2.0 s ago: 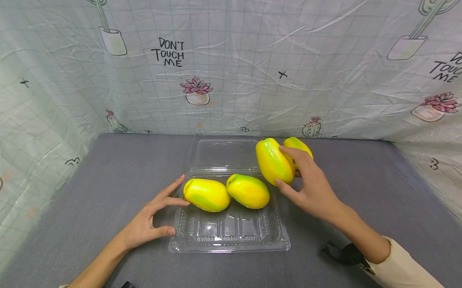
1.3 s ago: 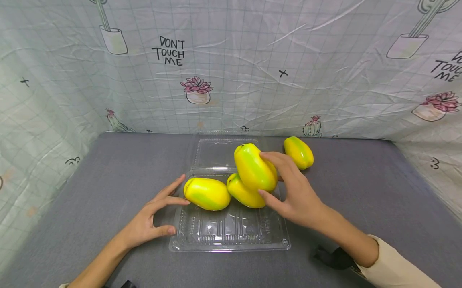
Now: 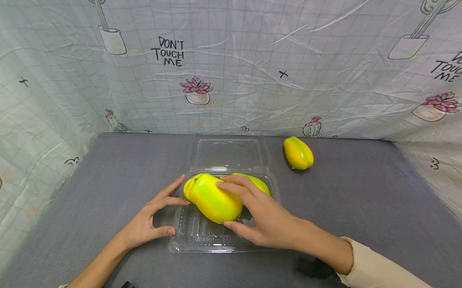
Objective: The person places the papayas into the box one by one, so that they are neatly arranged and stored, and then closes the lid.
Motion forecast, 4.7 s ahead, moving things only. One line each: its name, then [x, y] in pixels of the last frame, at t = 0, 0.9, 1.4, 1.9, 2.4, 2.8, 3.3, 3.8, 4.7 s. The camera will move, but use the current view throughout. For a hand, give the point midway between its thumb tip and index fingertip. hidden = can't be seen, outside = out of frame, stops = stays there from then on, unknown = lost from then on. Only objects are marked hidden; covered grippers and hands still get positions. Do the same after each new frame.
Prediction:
yellow-green papaya: [216, 198] [202, 219] [204, 223] stops
right hand: [220, 206] [208, 224] [208, 227] stops

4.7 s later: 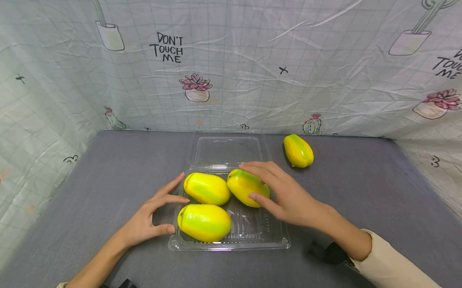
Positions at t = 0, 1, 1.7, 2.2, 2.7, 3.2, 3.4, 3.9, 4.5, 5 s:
right hand: [245, 184] [276, 152] [294, 140] [298, 140] [300, 140] [299, 142] [299, 144] [298, 145] [300, 145] [299, 149]

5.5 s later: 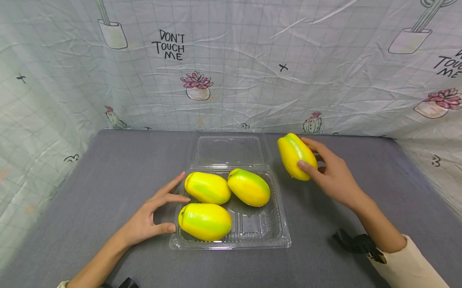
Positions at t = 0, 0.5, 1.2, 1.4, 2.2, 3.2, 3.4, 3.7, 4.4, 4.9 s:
yellow-green papaya: [297, 157] [297, 162] [288, 181] [286, 182] [266, 196] [254, 209] [254, 211] [253, 214] stops
right hand: [299, 153] [300, 159] [292, 179] [290, 181] [269, 197] [257, 210] [256, 212] stops

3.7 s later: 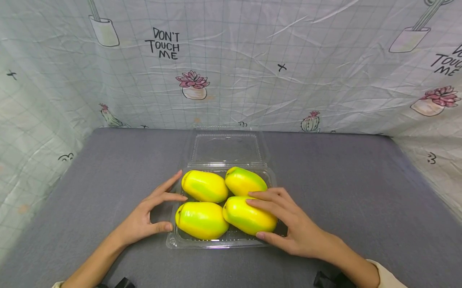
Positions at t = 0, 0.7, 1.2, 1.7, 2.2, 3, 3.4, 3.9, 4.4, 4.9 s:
right hand: [252, 219] [252, 219] [251, 219] [254, 215] [271, 178] [273, 150] [272, 148] [268, 147] [267, 146] [269, 142]

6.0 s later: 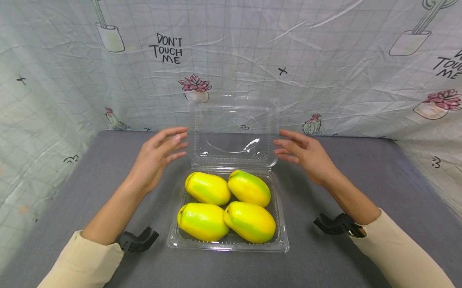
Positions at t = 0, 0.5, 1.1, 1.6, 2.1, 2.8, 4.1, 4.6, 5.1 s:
left hand: [181, 133] [176, 134] [175, 135] [175, 135] [175, 134] [174, 139] [171, 163] [171, 178] [170, 187]
right hand: [281, 137] [282, 141] [283, 142] [283, 142] [282, 144] [283, 152] [285, 172] [287, 185] [287, 192]

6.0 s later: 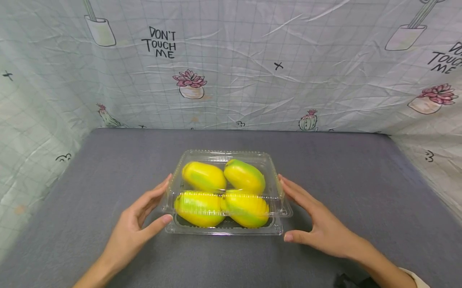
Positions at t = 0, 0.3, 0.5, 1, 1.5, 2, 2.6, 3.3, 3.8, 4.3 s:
left hand: [168, 202] [169, 206] [170, 208] [171, 210] [173, 211] [173, 211] [173, 207] stops

